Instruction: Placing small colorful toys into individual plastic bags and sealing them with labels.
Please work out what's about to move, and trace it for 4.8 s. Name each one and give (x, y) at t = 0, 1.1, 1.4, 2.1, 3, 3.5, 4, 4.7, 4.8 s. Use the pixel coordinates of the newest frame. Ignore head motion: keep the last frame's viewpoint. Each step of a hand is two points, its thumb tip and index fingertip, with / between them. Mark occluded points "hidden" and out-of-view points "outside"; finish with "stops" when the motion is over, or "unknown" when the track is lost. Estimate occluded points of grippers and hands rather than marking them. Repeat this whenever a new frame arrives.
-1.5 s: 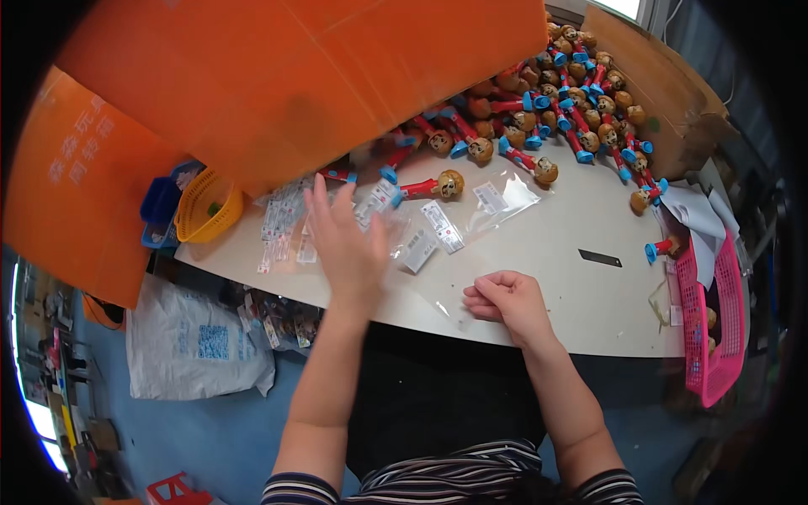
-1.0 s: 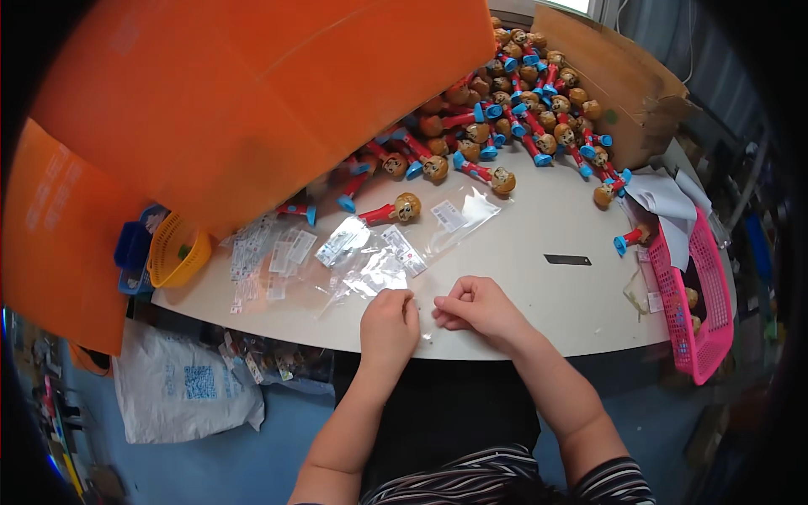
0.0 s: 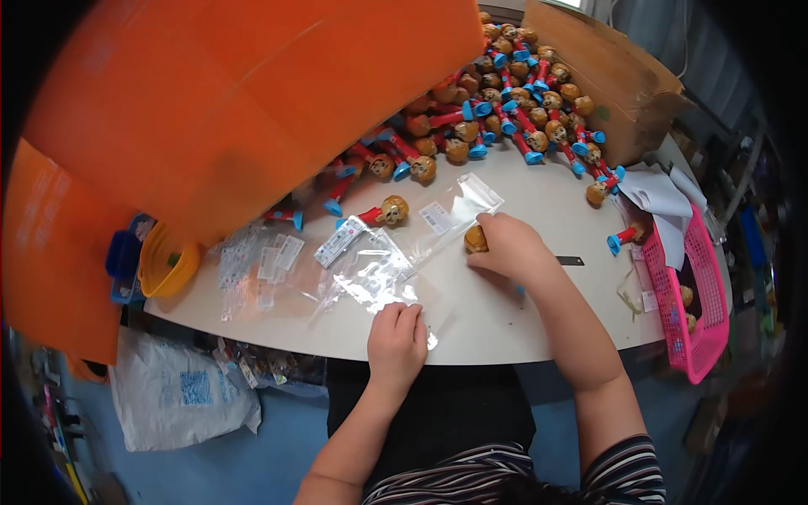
red toy with brown head and blue base: (485, 247) (441, 325) (442, 323) (419, 320) (407, 316) (393, 296) (362, 298) (369, 294) (369, 293)
clear plastic bag with label: (383, 278) (372, 282) (378, 278) (351, 298) (389, 293) (394, 280) (369, 292) (378, 282) (378, 282)
left hand: (417, 316)/(417, 306) (417, 311)/(416, 303) (433, 305)/(430, 299) (409, 313)/(404, 304) (445, 338)/(442, 329) (418, 344)/(408, 328) (384, 352)/(381, 348) (431, 350)/(427, 344) (429, 351)/(426, 347)
right hand: (475, 261)/(484, 232) (485, 335)/(472, 322) (471, 335)/(464, 318) (464, 348)/(468, 330) (454, 332)/(463, 307) (433, 332)/(443, 315) (428, 333)/(435, 318) (435, 330)/(437, 325) (435, 330)/(437, 325)

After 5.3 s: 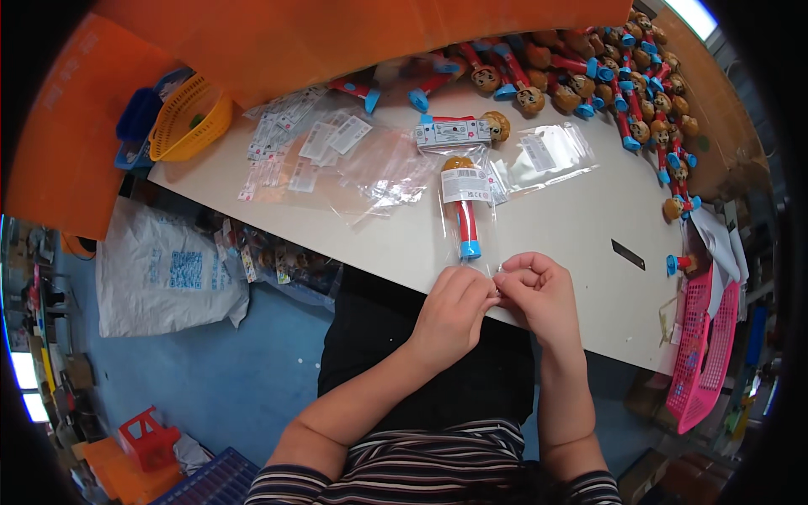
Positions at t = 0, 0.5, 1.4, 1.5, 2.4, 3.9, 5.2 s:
red toy with brown head and blue base: (465, 208) (480, 205) (459, 206) (461, 207) (469, 228) (267, 277) hidden
clear plastic bag with label: (465, 202) (477, 198) (458, 192) (459, 193) (469, 212) (262, 267) hidden
left hand: (492, 300)/(490, 293) (218, 186)/(231, 193) (455, 280)/(476, 265) (457, 283)/(476, 270) (440, 286)/(439, 289) (270, 292)/(247, 256) (521, 227)/(496, 193)
right hand: (502, 275)/(502, 265) (521, 265)/(525, 259) (520, 275)/(513, 261) (515, 279)/(508, 266) (509, 274)/(507, 283) (535, 295)/(533, 271) (520, 286)/(525, 280)

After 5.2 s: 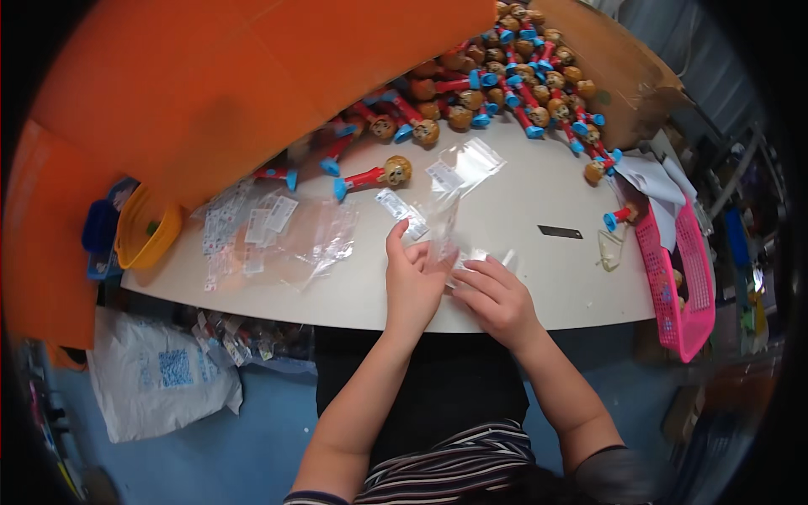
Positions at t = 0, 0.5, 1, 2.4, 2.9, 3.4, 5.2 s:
red toy with brown head and blue base: (377, 177) (377, 177) (377, 177) (480, 233) (452, 276) (455, 268) (411, 264)
clear plastic bag with label: (448, 252) (386, 244) (379, 247) (350, 239) (356, 234) (360, 242) (384, 244)
left hand: (447, 247)/(419, 225) (348, 225)/(304, 212) (403, 281)/(398, 261) (406, 270)/(402, 261) (407, 263)/(402, 258) (423, 265)/(417, 259) (456, 287)/(454, 278)
right hand: (465, 298)/(466, 290) (437, 270)/(434, 265) (406, 245)/(410, 250) (502, 255)/(503, 240) (481, 291)/(477, 273) (479, 289)/(478, 274) (461, 297)/(465, 278)

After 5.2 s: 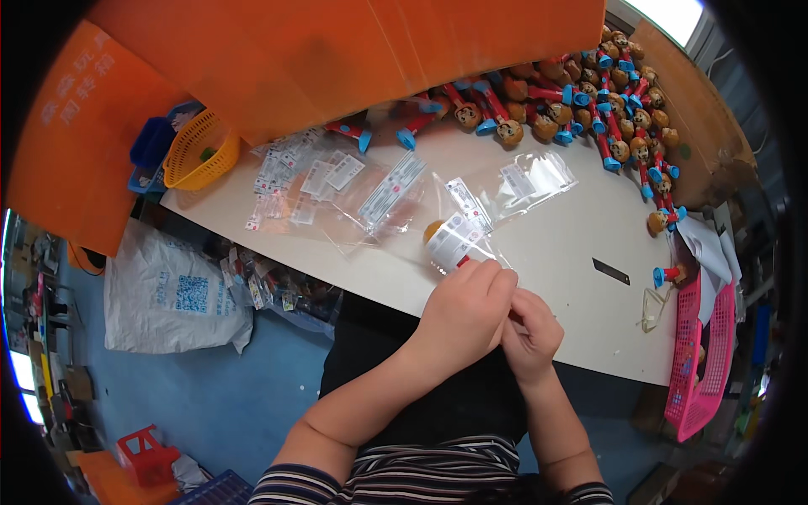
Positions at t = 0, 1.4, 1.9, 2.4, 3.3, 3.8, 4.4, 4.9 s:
red toy with brown head and blue base: (462, 259) (503, 246) (482, 243) (481, 242) (480, 236) (492, 225) (492, 225) (496, 231)
clear plastic bag with label: (442, 231) (508, 240) (482, 246) (483, 243) (484, 238) (497, 228) stops
left hand: (502, 295)/(504, 286) (477, 294)/(481, 281) (458, 310)/(458, 301) (500, 336)/(502, 322) (481, 331)/(478, 329) (218, 155)/(226, 161) (364, 217)/(375, 198) (482, 344)/(499, 282)
right hand: (501, 306)/(512, 289) (497, 294)/(515, 263) (487, 295)/(503, 261) (510, 310)/(508, 306) (522, 299)/(535, 303) (535, 299)/(538, 292) (542, 309)/(545, 295) (521, 309)/(525, 294)

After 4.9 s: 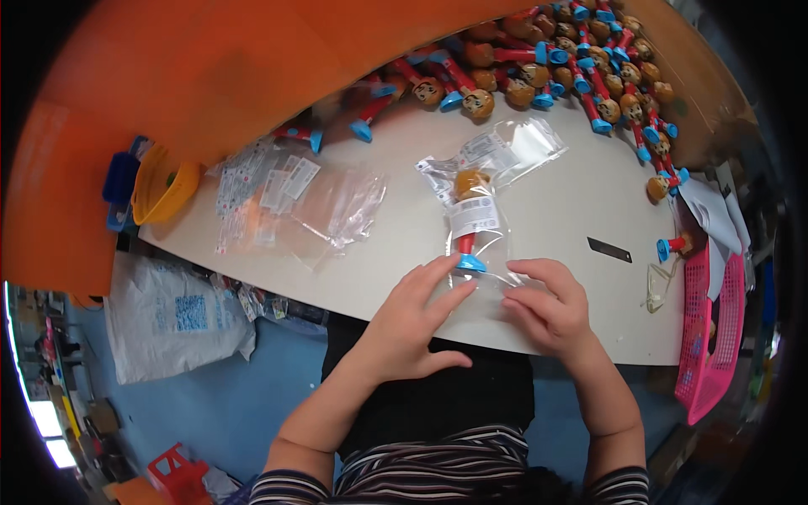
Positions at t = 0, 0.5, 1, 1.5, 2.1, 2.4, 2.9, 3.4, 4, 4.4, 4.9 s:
red toy with brown head and blue base: (470, 222) (480, 237) (483, 239) (485, 252) (491, 255) (475, 256) (442, 286) (432, 280) (406, 289) (398, 282) (379, 299)
clear plastic bag with label: (475, 222) (486, 236) (489, 240) (492, 248) (493, 245) (476, 248) (443, 274) (424, 266) (401, 276) (385, 269) (369, 289)
left hand: (467, 347)/(477, 282) (460, 320)/(469, 305) (451, 318)/(459, 306) (452, 309)/(446, 309) (492, 265)/(454, 221) (480, 276)/(457, 233) (437, 229)/(423, 201) (343, 224)/(413, 218) (307, 254)/(376, 222) (307, 253)/(372, 221) (350, 264)/(337, 242)
right hand: (508, 306)/(510, 291) (518, 326)/(523, 320) (520, 323)/(519, 316) (520, 313)/(529, 314) (502, 303)/(527, 253) (515, 308)/(542, 260) (476, 331)/(499, 282) (466, 333)/(477, 300) (448, 326)/(459, 290) (434, 322)/(441, 290) (408, 346)/(435, 281)

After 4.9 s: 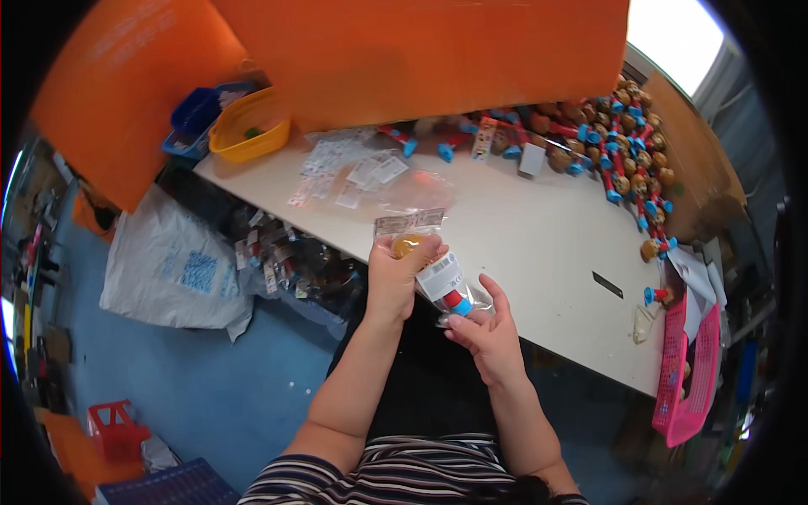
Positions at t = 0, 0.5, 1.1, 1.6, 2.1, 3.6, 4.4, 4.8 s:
red toy with brown head and blue base: (438, 276) (345, 313) hidden hidden hidden hidden hidden hidden
clear plastic bag with label: (432, 268) (340, 309) hidden hidden hidden hidden hidden hidden
clear plastic bag with label: hidden hidden (393, 172) (393, 172) (392, 174) (395, 173) (416, 203) (421, 200)
left hand: (433, 237)/(417, 223) (321, 282)/(322, 278) (418, 207)/(408, 189) (424, 209)/(419, 202) (422, 224)/(415, 215) (426, 222)/(415, 201) (448, 243)/(444, 224) (436, 242)/(440, 233)
right hand: (456, 317)/(479, 278) (400, 379)/(410, 336) (415, 365)/(413, 347) (471, 225)/(465, 223) (643, 420)/(562, 427) (434, 195)/(431, 206) (452, 221)/(456, 240) (554, 191)/(559, 197)

